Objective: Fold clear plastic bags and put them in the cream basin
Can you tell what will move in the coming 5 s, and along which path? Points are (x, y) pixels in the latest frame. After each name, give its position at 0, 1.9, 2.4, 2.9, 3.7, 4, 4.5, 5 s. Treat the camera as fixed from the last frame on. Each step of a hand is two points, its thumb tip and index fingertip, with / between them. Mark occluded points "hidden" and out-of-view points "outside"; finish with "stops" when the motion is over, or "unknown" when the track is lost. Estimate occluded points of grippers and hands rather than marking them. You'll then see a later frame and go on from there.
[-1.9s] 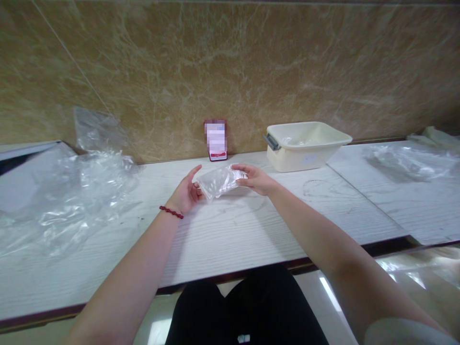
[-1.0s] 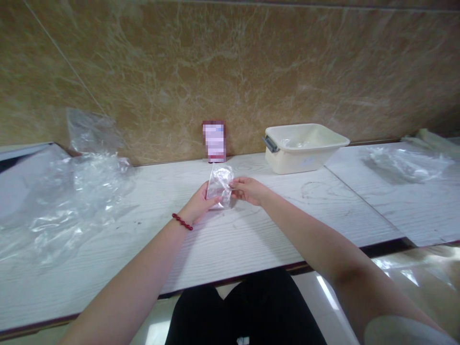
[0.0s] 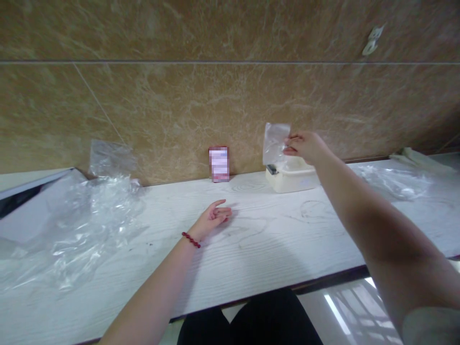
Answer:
left hand: (227, 216)/(226, 202) (227, 215)/(228, 206) (227, 215)/(228, 207) (226, 214)/(228, 207) (227, 215)/(228, 208) (227, 216)/(228, 211) (191, 226)/(195, 217) (113, 236)/(106, 224)

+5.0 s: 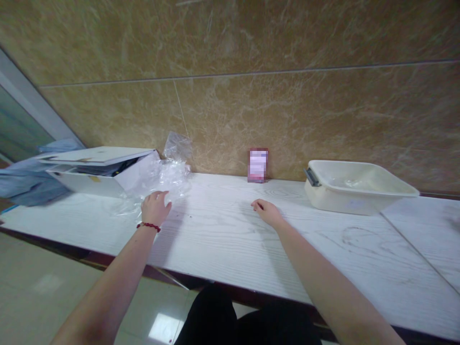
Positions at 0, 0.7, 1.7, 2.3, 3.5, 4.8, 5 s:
clear plastic bag: (152, 199) (154, 194) (236, 195) (236, 193) (266, 213) (239, 212) (238, 208)
left hand: (170, 202)/(167, 192) (163, 193)/(161, 196) (224, 180)/(231, 183) (226, 187)/(224, 179) (248, 211)/(249, 199) (232, 198)/(224, 187) (232, 199)/(231, 193)
right hand: (254, 204)/(253, 208) (254, 205)/(252, 208) (252, 202)/(249, 198) (248, 210)/(247, 198) unknown

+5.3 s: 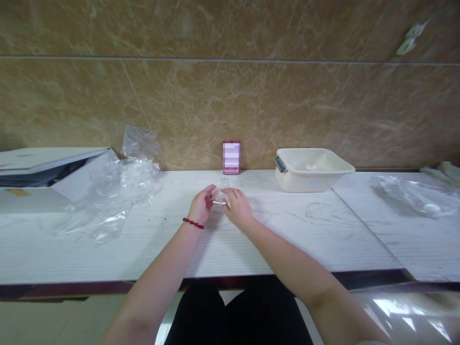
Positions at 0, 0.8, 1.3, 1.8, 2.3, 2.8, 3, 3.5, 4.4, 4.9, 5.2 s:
clear plastic bag: (219, 196) (251, 199) (235, 193) (228, 201) (215, 211) (219, 199) (241, 213) (234, 192) (233, 155) (227, 193) (231, 202)
left hand: (211, 191)/(213, 185) (220, 192)/(221, 189) (203, 179)/(205, 182) (197, 174)/(199, 179) (214, 182)/(214, 188) (189, 167)/(191, 171) (200, 178)/(195, 162) (232, 169)/(231, 172) (217, 143)/(221, 138) (222, 214)/(229, 210) (216, 226)/(225, 222)
right hand: (225, 202)/(221, 192) (253, 171)/(250, 176) (263, 169)/(261, 167) (260, 189)/(258, 177) (238, 210)/(234, 189) (255, 182)/(257, 183) (251, 176)/(254, 174) (239, 174)/(242, 165) (252, 149)/(257, 141) (250, 210)/(247, 209) (246, 221)/(243, 218)

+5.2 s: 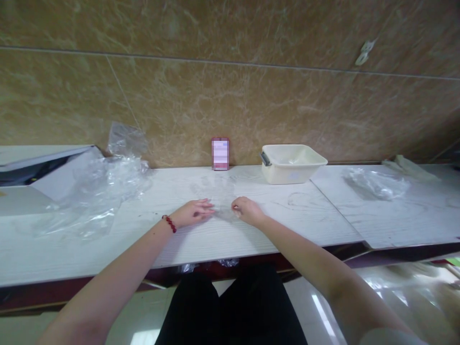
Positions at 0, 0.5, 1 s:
left hand: (208, 217)/(216, 213) (222, 203)/(219, 191) unknown
right hand: (236, 210)/(233, 208) (235, 204)/(239, 193) (239, 192)/(241, 188)

